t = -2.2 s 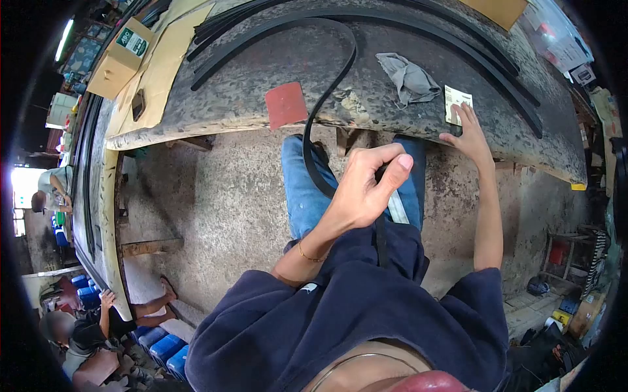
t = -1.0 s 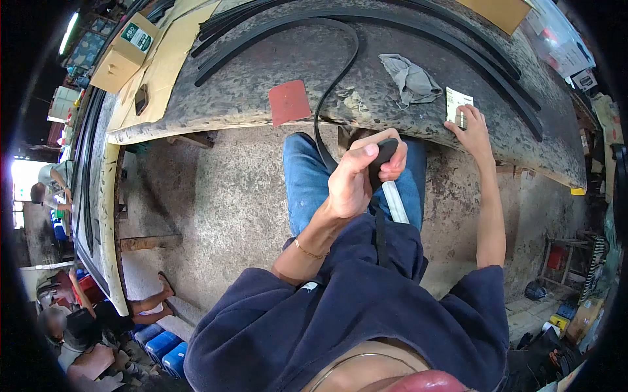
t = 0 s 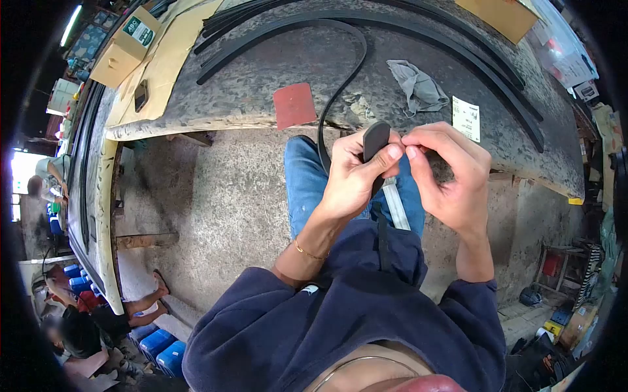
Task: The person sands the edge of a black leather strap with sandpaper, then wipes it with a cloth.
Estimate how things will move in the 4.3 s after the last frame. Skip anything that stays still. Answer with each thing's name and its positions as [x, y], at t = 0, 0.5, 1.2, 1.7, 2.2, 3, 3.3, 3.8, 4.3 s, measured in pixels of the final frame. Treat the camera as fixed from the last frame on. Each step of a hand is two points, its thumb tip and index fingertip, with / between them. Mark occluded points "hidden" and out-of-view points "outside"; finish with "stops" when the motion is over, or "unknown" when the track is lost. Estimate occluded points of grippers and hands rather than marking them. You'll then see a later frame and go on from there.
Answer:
black leather strap: [353, 74] [351, 75] [358, 73] [359, 74] [365, 75] [372, 79] [369, 79] stops
left hand: [398, 148]/[401, 150] [409, 157]/[404, 155] [394, 139]/[403, 145] [411, 150]/[412, 154] [406, 149]/[410, 146] [403, 149]/[407, 151] [406, 147]/[409, 150] [417, 156]/[417, 152] [414, 146]/[415, 144]
right hand: [414, 149]/[411, 141] [419, 153]/[421, 148] [413, 143]/[412, 133] [418, 148]/[425, 143] [425, 149]/[412, 141] [416, 159]/[416, 151] [414, 153]/[419, 144] [418, 154]/[425, 145] [442, 143]/[432, 131]

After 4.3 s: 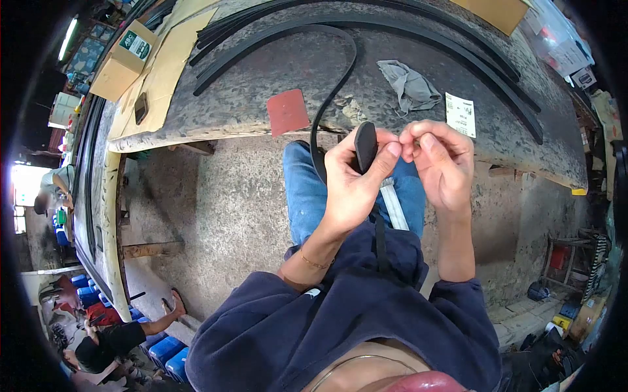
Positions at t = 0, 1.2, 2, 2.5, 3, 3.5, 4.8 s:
black leather strap: [342, 79] [360, 83] [340, 83] [337, 79] [346, 79] [339, 78] [342, 81]
red sandpaper with white printed back: [460, 115] [460, 115] [459, 106] [487, 102] [431, 117] [412, 121] [421, 114]
left hand: [395, 146]/[397, 144] [374, 140]/[383, 175] [365, 145]/[368, 176] [359, 144]/[378, 166] [403, 148]/[405, 135] [401, 152]/[399, 144] [398, 153]/[394, 150]
right hand: [423, 141]/[412, 129] [436, 130]/[435, 120] [458, 121]/[461, 112] [487, 107]/[489, 92] [436, 160]/[423, 137] [426, 156]/[412, 133] [432, 156]/[418, 135]

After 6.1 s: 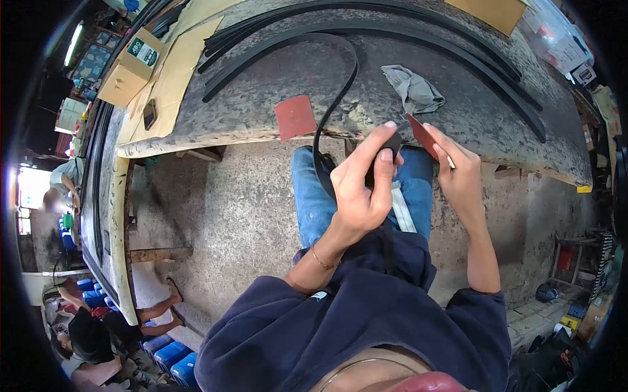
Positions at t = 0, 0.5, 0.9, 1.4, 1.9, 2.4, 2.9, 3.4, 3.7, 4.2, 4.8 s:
black leather strap: [346, 86] [349, 85] [344, 84] [346, 86] [348, 88] [345, 85] [345, 84] [340, 84] [341, 87] [336, 89] [324, 67]
red sandpaper with white printed back: [426, 140] [423, 136] [420, 131] [431, 98] [437, 117] [425, 136] [420, 141] [419, 141] [412, 130] [394, 136] [470, 111]
left hand: [387, 154]/[385, 124] [389, 151]/[367, 121] [386, 152]/[372, 128] [394, 153]/[391, 144] [389, 151]/[383, 150] [383, 144]/[370, 118] [382, 146]/[376, 116] [371, 140]/[362, 120] [380, 144]/[371, 135] [382, 148]/[376, 142] [347, 139]/[326, 109]
right hand: [440, 148]/[429, 125] [435, 140]/[429, 122] [434, 138]/[427, 117] [438, 143]/[426, 120] [448, 137]/[434, 107] [438, 140]/[432, 124] [431, 144]/[425, 129] [430, 145]/[426, 128] [433, 149]/[426, 119] [420, 162]/[403, 126] [465, 121]/[467, 104]

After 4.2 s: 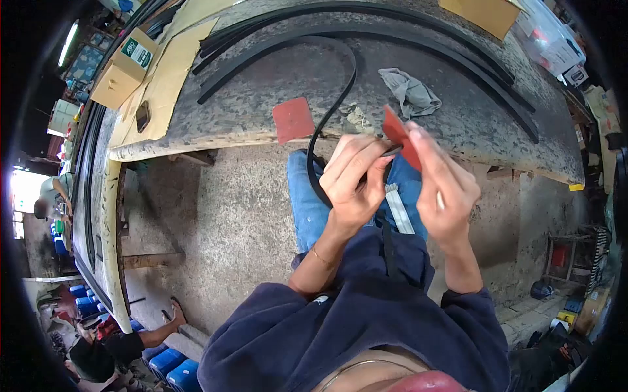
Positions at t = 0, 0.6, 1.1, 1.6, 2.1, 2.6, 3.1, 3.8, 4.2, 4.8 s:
black leather strap: [345, 90] [311, 60] [374, 58] [386, 63] [373, 68] [369, 85] [375, 88] [371, 88] [355, 104] [421, 79]
red sandpaper with white printed back: [402, 137] [466, 114] stops
left hand: [389, 149]/[384, 143] [358, 140]/[337, 110] [399, 143]/[378, 116] [403, 144]/[382, 121] [397, 148]/[380, 122] [402, 175]/[387, 155] [405, 179]/[395, 163] [401, 179]/[390, 153] [382, 164]/[380, 148] [314, 65]/[307, 59]
right hand: [427, 163]/[414, 128] [460, 123]/[462, 107] [400, 131]/[394, 108] [408, 135]/[409, 121] [402, 140]/[403, 122] [416, 157]/[401, 145] [421, 170]/[404, 160] [412, 184]/[408, 172] [571, 127]/[572, 119] [606, 178]/[606, 173]

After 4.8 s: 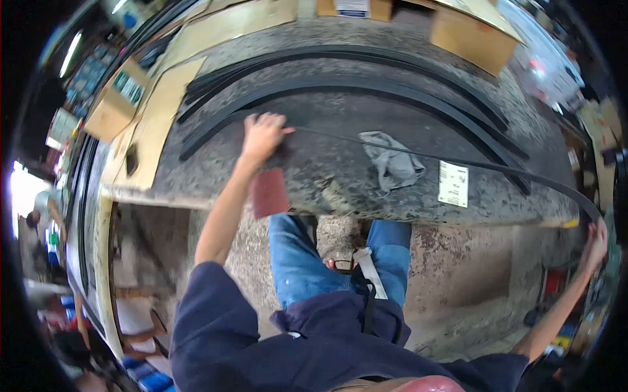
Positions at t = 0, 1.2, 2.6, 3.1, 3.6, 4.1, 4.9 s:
black leather strap: [402, 151] [350, 54] [436, 73] hidden hidden hidden hidden
black leather strap: hidden hidden [416, 95] [460, 141] [354, 191] [317, 229] [328, 189]
red sandpaper with white printed back: [453, 184] [453, 184] [453, 184] [453, 184] [451, 181] [458, 166] [381, 243]
left hand: [291, 130]/[283, 123] [214, 92]/[217, 87] [333, 179]/[333, 162] [362, 229]/[363, 207] [329, 260]/[342, 243] [333, 293]/[340, 278] [361, 264]/[357, 258]
right hand: [600, 225]/[601, 218] [510, 133]/[515, 135] [526, 197]/[530, 197] [464, 212]/[463, 204] [430, 189]/[452, 171] [456, 182]/[462, 171] [376, 270]/[364, 257]

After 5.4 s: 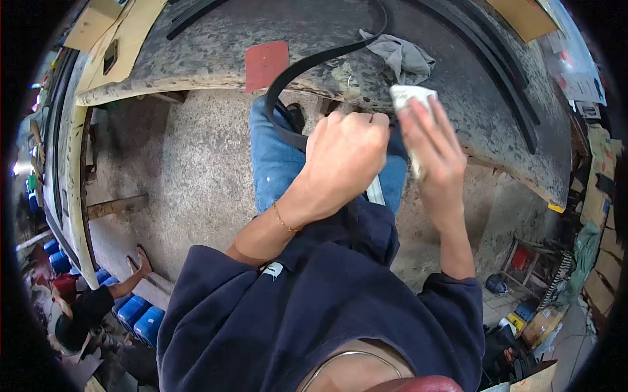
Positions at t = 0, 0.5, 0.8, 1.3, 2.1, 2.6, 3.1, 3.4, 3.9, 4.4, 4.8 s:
black leather strap: [361, 43] [360, 46] [360, 48] [363, 45] [374, 46] [382, 40] [381, 40] [377, 38] [376, 40] [384, 36] [394, 26]
red sandpaper with white printed back: [412, 113] [420, 111] [424, 121] [420, 123] [416, 122] [422, 119] [419, 118] [400, 119] [409, 110] [416, 111] [440, 119]
left hand: [382, 132]/[374, 131] [388, 142]/[373, 146] [381, 144]/[369, 146] [379, 137]/[374, 133] [381, 142]/[378, 139] [380, 137]/[383, 128] [379, 127]/[379, 119] [379, 130]/[367, 129] [386, 127]/[376, 127] [390, 124]/[393, 116] [403, 119]/[398, 103]
right hand: [409, 140]/[403, 113] [420, 132]/[413, 108] [423, 134]/[417, 111] [426, 135]/[422, 110] [416, 142]/[411, 115] [419, 142]/[420, 117] [421, 138]/[423, 114] [398, 145]/[391, 122] [410, 141]/[402, 117] [423, 140]/[425, 112] [441, 122]/[442, 100]

